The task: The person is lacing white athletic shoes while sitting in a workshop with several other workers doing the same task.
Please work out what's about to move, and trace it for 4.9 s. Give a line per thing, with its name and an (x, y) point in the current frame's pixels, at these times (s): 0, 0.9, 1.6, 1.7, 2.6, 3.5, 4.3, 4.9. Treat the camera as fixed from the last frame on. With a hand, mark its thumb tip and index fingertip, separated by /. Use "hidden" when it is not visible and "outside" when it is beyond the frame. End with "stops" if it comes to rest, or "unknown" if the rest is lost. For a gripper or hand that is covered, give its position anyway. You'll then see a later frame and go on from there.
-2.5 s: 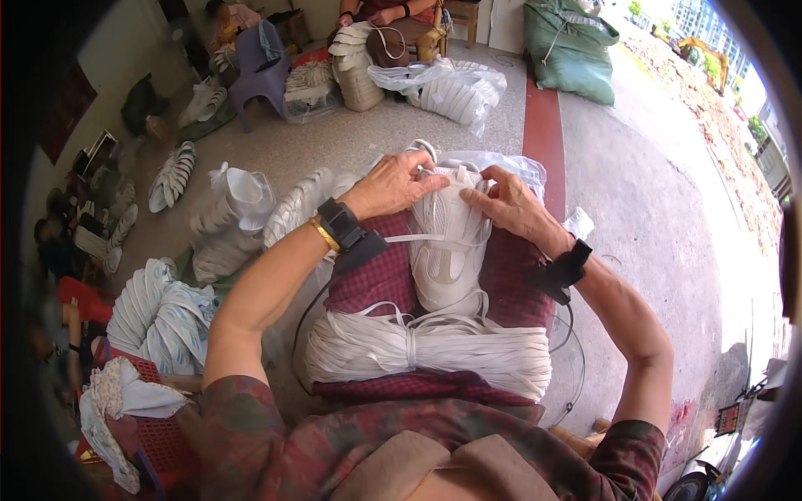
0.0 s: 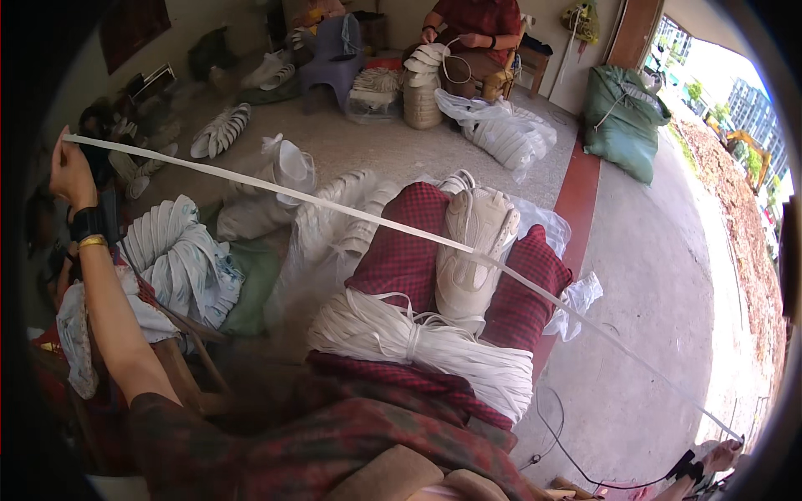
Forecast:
white flat shoelace: (470, 252) (471, 257) (471, 260) (471, 260) (486, 269) (477, 269) (506, 282) (510, 295)
white athletic shoe upper: (474, 254) (474, 254) (474, 254) (474, 254) (473, 270) (471, 268) (477, 267) (481, 275)
left hand: (70, 137)/(67, 128) (450, 236)/(453, 232) (453, 254)/(452, 248) (453, 255)/(452, 248) (455, 254)/(469, 242) (450, 255)/(457, 249) (501, 228)/(491, 223) (493, 251)/(490, 236)
right hand: (739, 428)/(743, 427) (505, 269)/(502, 264) (498, 271)/(496, 261) (497, 272)/(495, 261) (501, 272)/(493, 250) (491, 284)/(496, 265) (508, 269)/(505, 261) (505, 261)/(499, 258)

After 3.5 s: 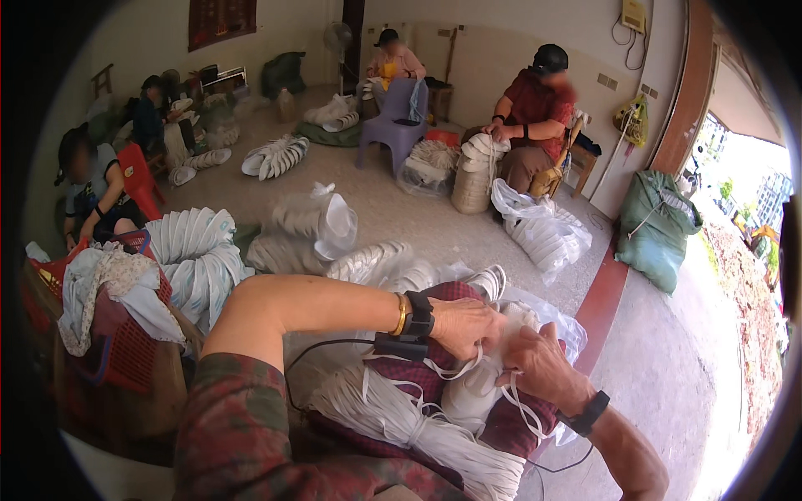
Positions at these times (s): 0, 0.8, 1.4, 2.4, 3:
white flat shoelace: (491, 369) (513, 387) (514, 399) (510, 379) (511, 365)
left hand: (469, 353)/(477, 348) (523, 336)/(515, 329) (510, 354)/(510, 339) (520, 323)/(528, 322) (525, 315)/(535, 316)
right hand: (501, 387)/(510, 371) (521, 376)/(519, 368) (519, 369)/(515, 365) (541, 343)/(545, 347) (545, 315)/(536, 319)

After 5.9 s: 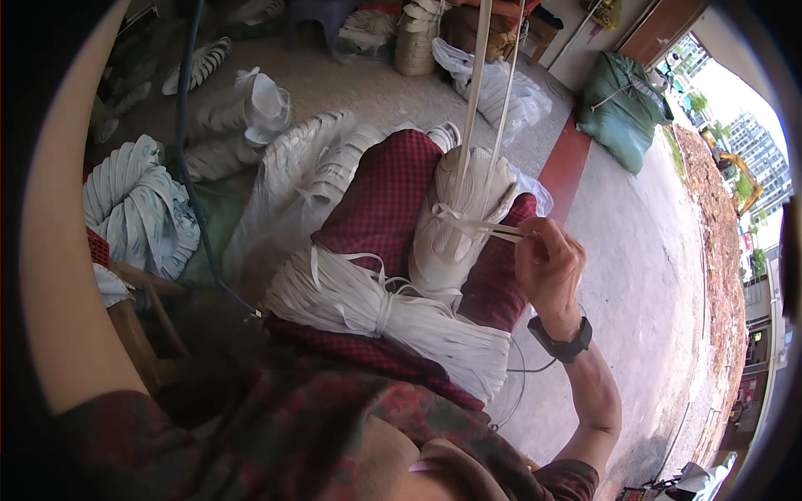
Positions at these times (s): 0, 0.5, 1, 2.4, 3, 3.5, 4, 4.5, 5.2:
white flat shoelace: (476, 215) (478, 215) (480, 215) (448, 217) (461, 223) (477, 180) (481, 175) (486, 192) (473, 206)
right hand: (524, 238)/(517, 233) (530, 158)/(530, 120) (518, 141)/(511, 153) (476, 160)/(476, 142) (487, 117)/(479, 114) (504, 12)/(507, 27) (520, 28)/(521, 48) (585, 2)/(594, 48) (755, 150)/(748, 142)

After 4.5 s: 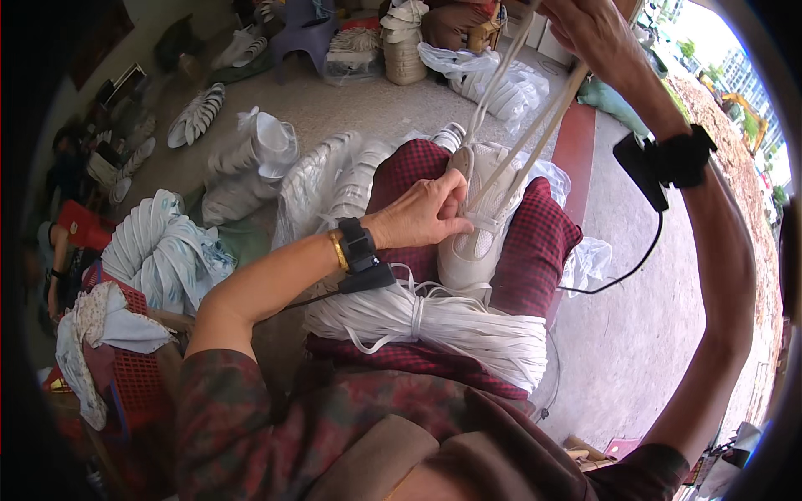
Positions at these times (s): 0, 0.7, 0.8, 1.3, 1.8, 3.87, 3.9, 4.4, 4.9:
white flat shoelace: (495, 188) (485, 203) (484, 205) (486, 206) (481, 211) (476, 223) stops
left hand: (465, 230)/(454, 204) (415, 122)/(413, 158) (362, 117)/(382, 140) (271, 139)/(268, 144) (438, 202)/(442, 189) (449, 202)/(449, 198) stops

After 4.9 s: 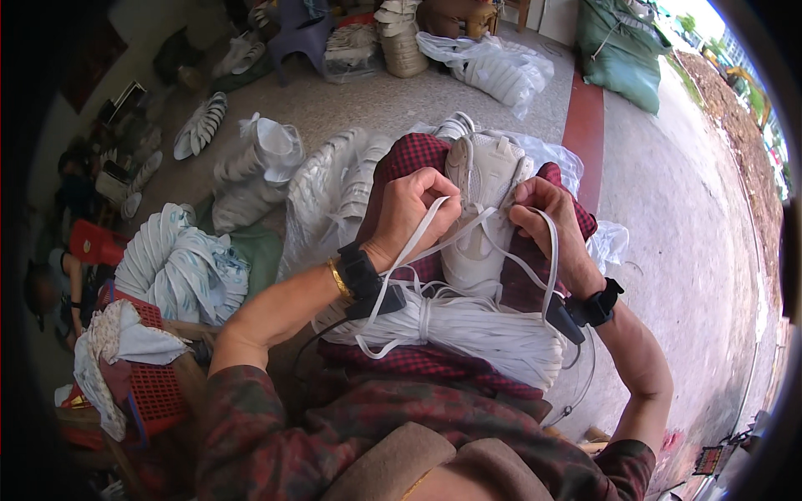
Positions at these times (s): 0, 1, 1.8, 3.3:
white athletic shoe upper: (481, 213) (480, 215) (481, 214) (479, 230)
left hand: (454, 201)/(450, 196) (441, 208)/(451, 189) (442, 211)/(450, 198) (526, 119)/(532, 133)
right hand: (513, 211)/(518, 206) (517, 234)/(511, 204) (510, 228)/(510, 207) (517, 201)/(525, 202)

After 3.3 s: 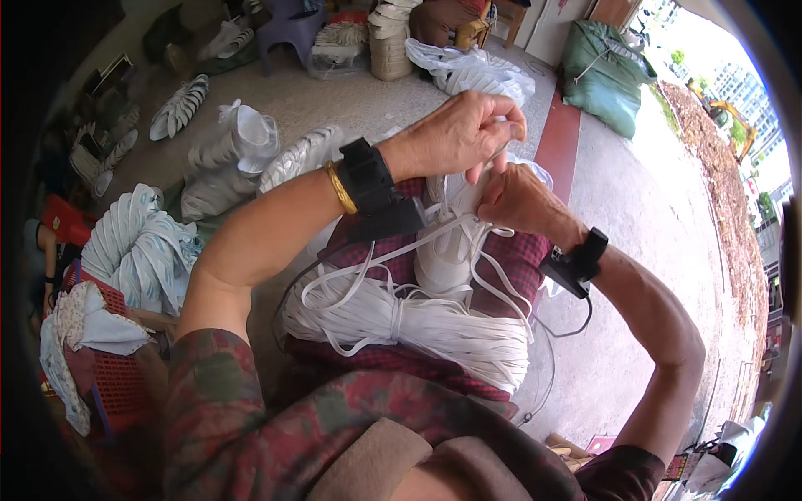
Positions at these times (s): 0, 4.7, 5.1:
white flat shoelace: (464, 222) (478, 182) (461, 205)
white athletic shoe upper: (454, 235) (481, 218) (481, 218)
right hand: (492, 211)/(500, 212) (487, 135)/(486, 139) (465, 151)/(467, 132)

